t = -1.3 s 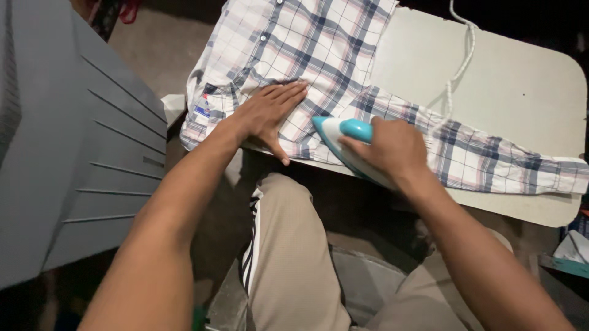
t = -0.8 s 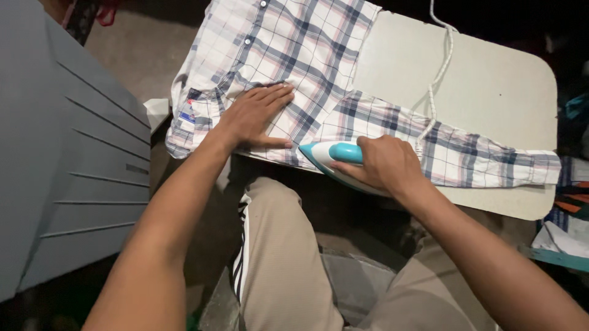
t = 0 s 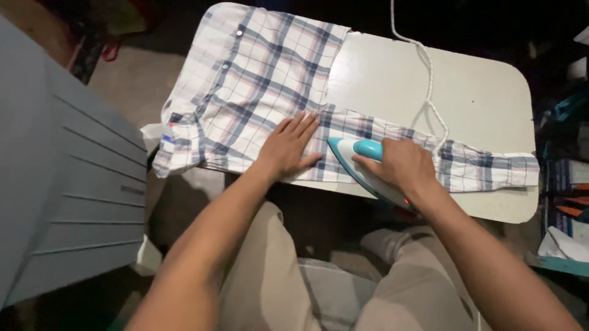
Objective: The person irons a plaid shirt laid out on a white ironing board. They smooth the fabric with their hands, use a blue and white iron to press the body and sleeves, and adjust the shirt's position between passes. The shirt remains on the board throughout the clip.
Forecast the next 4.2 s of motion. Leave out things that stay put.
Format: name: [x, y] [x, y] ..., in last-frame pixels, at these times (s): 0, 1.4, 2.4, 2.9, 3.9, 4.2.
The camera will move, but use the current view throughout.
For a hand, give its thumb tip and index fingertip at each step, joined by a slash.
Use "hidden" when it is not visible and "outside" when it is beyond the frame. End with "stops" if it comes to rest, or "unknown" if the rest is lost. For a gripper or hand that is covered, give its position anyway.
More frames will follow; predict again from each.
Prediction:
blue and white iron: [370, 168] [403, 154] [424, 168] [425, 174] [380, 171] [401, 172]
left hand: [321, 154]/[316, 116] [320, 161]/[310, 118] [321, 182]/[308, 119] [317, 183]/[306, 121] [311, 192]/[303, 123] [313, 193]/[303, 123]
right hand: [355, 163]/[387, 158] [389, 133]/[417, 146] [409, 154]/[436, 152] [413, 160]/[441, 155] [369, 160]/[394, 152] [385, 157]/[412, 151]

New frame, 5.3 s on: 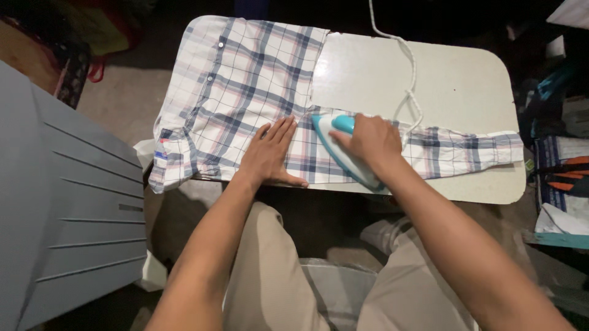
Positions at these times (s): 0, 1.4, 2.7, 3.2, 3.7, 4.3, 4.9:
blue and white iron: [348, 149] [411, 142] [408, 157] [411, 157] [398, 144] [371, 141] [380, 153]
left hand: [307, 192]/[293, 122] [306, 162]/[308, 130] [341, 153]/[324, 117] [340, 152]/[324, 117] [340, 151]/[322, 117] [335, 143]/[320, 115] [333, 142]/[318, 113]
right hand: [330, 136]/[357, 134] [399, 120]/[424, 130] [407, 135]/[417, 114] [411, 135]/[423, 114] [398, 119]/[419, 106] [368, 115]/[386, 102] [376, 131]/[393, 116]

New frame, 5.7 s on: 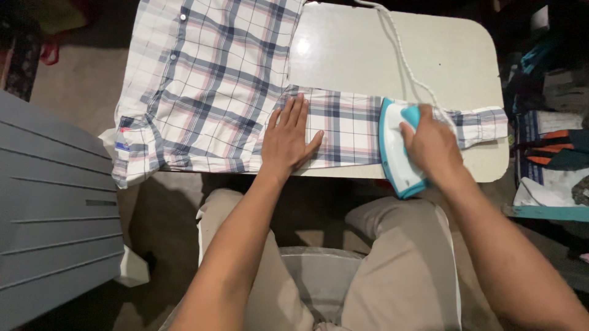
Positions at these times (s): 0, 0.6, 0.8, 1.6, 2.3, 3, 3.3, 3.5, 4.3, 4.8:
blue and white iron: [403, 146] [361, 131] [354, 113] [347, 108] [355, 93] [341, 125] [317, 97] [326, 111] [378, 112] [393, 124]
left hand: [322, 132]/[304, 100] [322, 128]/[303, 99] [322, 131]/[301, 100] [322, 133]/[300, 101] [321, 133]/[299, 98] [305, 141]/[282, 109] stops
right hand: [403, 127]/[423, 108] [358, 108]/[376, 95] [348, 86]/[368, 75] [341, 83]/[360, 68] [347, 69]/[363, 51] [326, 108]/[338, 83] [299, 78]/[311, 55] [312, 95]/[324, 72] [368, 89]/[386, 72] [384, 102]/[406, 85]

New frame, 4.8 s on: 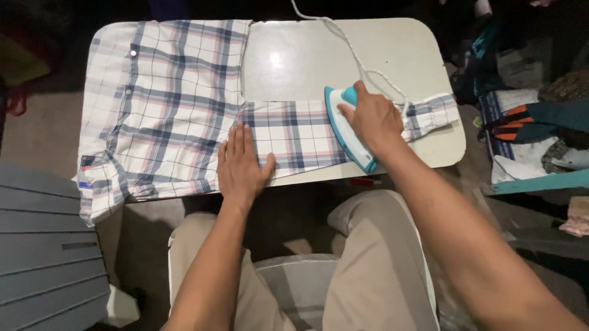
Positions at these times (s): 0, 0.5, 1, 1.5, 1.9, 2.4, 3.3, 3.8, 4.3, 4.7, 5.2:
blue and white iron: [352, 127] [375, 132] [391, 124] [415, 125] [415, 122] [414, 114] [401, 114] [388, 128] [379, 111] [392, 139] [370, 128]
left hand: [271, 154]/[244, 126] [270, 153]/[244, 124] [340, 138]/[337, 107] [345, 139]/[335, 107] [347, 140]/[331, 105] [345, 139]/[327, 103] [328, 158]/[310, 119] [311, 140]/[304, 115] stops
right hand: [340, 108]/[358, 89] [363, 115]/[380, 97] [383, 105]/[402, 90] [408, 106]/[428, 92] [409, 101]/[430, 88] [407, 93]/[428, 80] [393, 92]/[411, 77] [379, 109]/[395, 93] [370, 93]/[387, 80] [382, 123]/[398, 103] [360, 116]/[373, 94]

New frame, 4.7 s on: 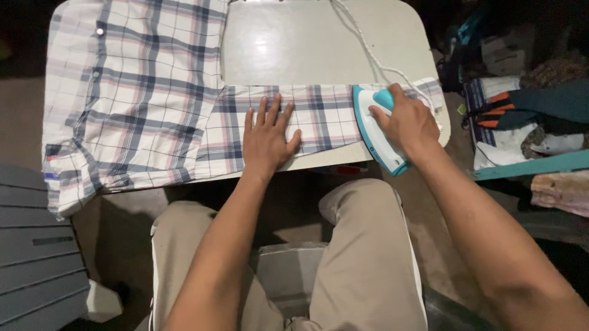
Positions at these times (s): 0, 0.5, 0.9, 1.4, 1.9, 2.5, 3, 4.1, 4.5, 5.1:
blue and white iron: [382, 128] [359, 117] [399, 119] [390, 121] [399, 98] [448, 131] [450, 97] [440, 96] [433, 101] [418, 109]
left hand: [298, 131]/[290, 102] [298, 132]/[290, 101] [298, 133]/[290, 102] [298, 132]/[290, 103] [299, 131]/[291, 102] [337, 125]/[331, 91] [358, 131]/[351, 95] [325, 133]/[311, 95] [322, 132]/[307, 94] [318, 132]/[302, 94]
right hand: [372, 111]/[390, 90] [348, 104]/[362, 79] [389, 102]/[409, 81] [382, 104]/[400, 82] [392, 77]/[414, 61] [439, 119]/[459, 94] [449, 74]/[471, 62] [437, 76]/[458, 60] [429, 82]/[452, 63] [413, 91]/[435, 73]

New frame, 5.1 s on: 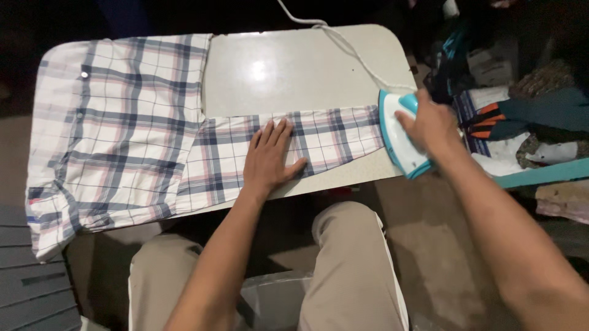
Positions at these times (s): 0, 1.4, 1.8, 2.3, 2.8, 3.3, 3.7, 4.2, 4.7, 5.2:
blue and white iron: [405, 132] [373, 138] [301, 159] [334, 147] [374, 131] [399, 152] [371, 51] [365, 29] [365, 26] [339, 49]
left hand: [306, 159]/[289, 122] [261, 166]/[238, 131] [258, 166]/[236, 129] [257, 165]/[234, 131] [258, 165]/[235, 130] [256, 165]/[234, 131] [258, 167]/[235, 133] [257, 170]/[235, 135] [253, 169]/[231, 133] [234, 165]/[222, 147]
right hand: [399, 115]/[419, 96] [369, 115]/[386, 93] [302, 139]/[314, 111] [332, 128]/[347, 103] [371, 109]/[392, 90] [392, 134]/[414, 115] [388, 65]/[394, 40] [373, 46]/[387, 20] [378, 47]/[388, 28] [271, 173]/[278, 151]

